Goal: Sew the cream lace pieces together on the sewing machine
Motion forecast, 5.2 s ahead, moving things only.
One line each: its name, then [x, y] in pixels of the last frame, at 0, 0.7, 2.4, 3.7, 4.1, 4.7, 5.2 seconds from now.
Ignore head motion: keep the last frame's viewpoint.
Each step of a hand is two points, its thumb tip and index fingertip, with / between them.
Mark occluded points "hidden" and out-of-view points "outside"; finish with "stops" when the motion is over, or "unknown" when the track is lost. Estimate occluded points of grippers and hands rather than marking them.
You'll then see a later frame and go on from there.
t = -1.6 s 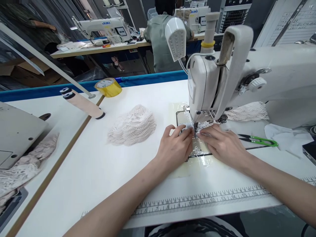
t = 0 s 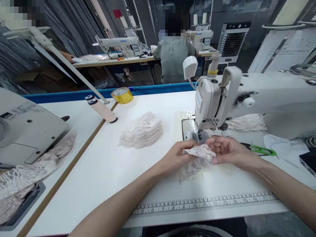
cream lace piece: [198, 158] [199, 156] [168, 194] hidden hidden hidden hidden
cream lace piece: hidden hidden hidden hidden [231, 119] [212, 169] [189, 182]
left hand: [202, 153]/[204, 157] [197, 142]/[191, 151] [156, 199]/[162, 190] [134, 132]/[139, 127] [196, 155]/[201, 152] [201, 164]/[204, 158] [188, 153]/[191, 160]

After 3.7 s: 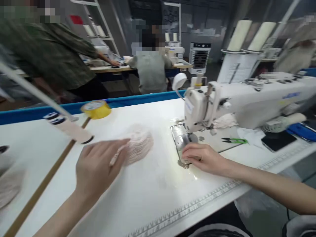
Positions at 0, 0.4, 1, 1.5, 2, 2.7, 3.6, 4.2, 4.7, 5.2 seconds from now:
cream lace piece: hidden [214, 121] [209, 166] [193, 182] [200, 194] [200, 175] [201, 174] [204, 180] [204, 169] [202, 163]
left hand: [127, 147]/[131, 141] [194, 156]/[198, 152] [199, 164]/[200, 158] [186, 156]/[190, 162] [195, 170]/[191, 172] [191, 158]/[188, 162] [195, 159]/[190, 164] [195, 163]/[201, 160] [192, 159]/[190, 148] [200, 166]/[198, 157]
right hand: [190, 158]/[182, 161] [222, 119]/[219, 121] [210, 155]/[209, 161] [208, 199]/[205, 205] [203, 178]/[197, 175] [198, 158]/[197, 157] [201, 157]/[196, 158] [208, 167]/[209, 172] [197, 151]/[196, 154] [202, 149]/[192, 147]

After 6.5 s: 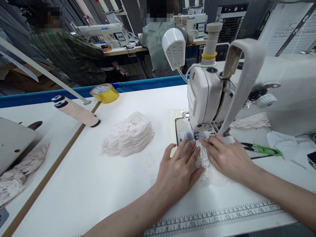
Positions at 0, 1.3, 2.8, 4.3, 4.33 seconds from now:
cream lace piece: [203, 161] [203, 154] [202, 146] stops
left hand: [203, 166]/[201, 149] [202, 161]/[200, 144] [199, 154]/[192, 162] [196, 162]/[203, 154] [196, 162]/[202, 153]
right hand: [209, 150]/[200, 138] [209, 145]/[200, 133] [210, 146]/[203, 142] [212, 154]/[205, 158] [211, 153]/[205, 157]

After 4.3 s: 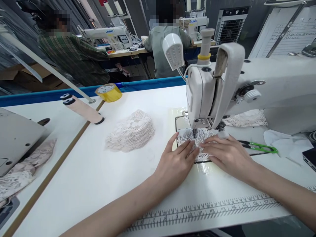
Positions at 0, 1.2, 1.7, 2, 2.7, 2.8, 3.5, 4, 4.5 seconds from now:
cream lace piece: [199, 142] [196, 138] [197, 137] [196, 136] [195, 134] [196, 134] [196, 132] [196, 142] [199, 149]
left hand: [194, 157]/[201, 149] [194, 150]/[198, 143] [195, 155]/[199, 147] [194, 153]/[198, 146] [194, 147]/[196, 139] [194, 147]/[196, 139] [194, 148]/[195, 139] [191, 144]/[182, 146] [196, 149]/[197, 143]
right hand: [209, 149]/[203, 153] [210, 140]/[200, 140] [211, 147]/[201, 146] [211, 145]/[201, 144] [211, 142]/[200, 136] [211, 143]/[200, 136] [211, 143]/[199, 136] [213, 141]/[202, 137] [202, 150]/[200, 145]

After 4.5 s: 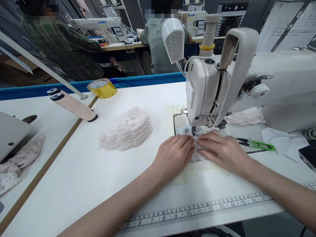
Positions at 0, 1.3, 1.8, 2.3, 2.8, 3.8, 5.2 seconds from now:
cream lace piece: [197, 147] [199, 150] [197, 142] [194, 138] [194, 138] [193, 138] [199, 146]
left hand: [195, 147]/[195, 140] [198, 153]/[197, 141] [198, 152]/[199, 143] [199, 161]/[198, 157] [207, 167]/[203, 154] [200, 159]/[201, 156] [190, 158]/[197, 144]
right hand: [201, 148]/[198, 143] [203, 144]/[198, 132] [202, 147]/[199, 145] [196, 165]/[199, 149] [202, 149]/[201, 149] [199, 150]/[199, 149] [208, 152]/[199, 154]

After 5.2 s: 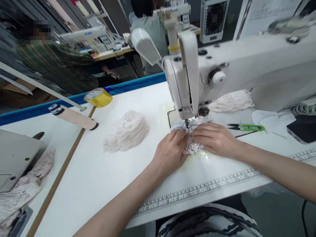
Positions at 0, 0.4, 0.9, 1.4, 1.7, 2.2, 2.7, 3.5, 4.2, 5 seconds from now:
cream lace piece: [192, 137] [190, 137] [190, 137] [189, 135] [189, 135] [188, 131] [187, 129] [186, 128] [184, 124] [175, 136]
left hand: [185, 149]/[190, 136] [185, 149]/[188, 136] [187, 149]/[189, 136] [187, 146]/[189, 133] [186, 145]/[191, 137] [187, 146]/[192, 138] [191, 145]/[190, 136] [191, 147]/[189, 137] [191, 142]/[186, 131] [206, 169]/[203, 155]
right hand: [200, 141]/[193, 144] [199, 141]/[192, 143] [199, 140]/[192, 142] [201, 136]/[193, 139] [199, 136]/[192, 138] [198, 138]/[191, 138] [198, 135]/[191, 135] [201, 133]/[190, 134] [200, 131]/[190, 132] [205, 129]/[194, 128]

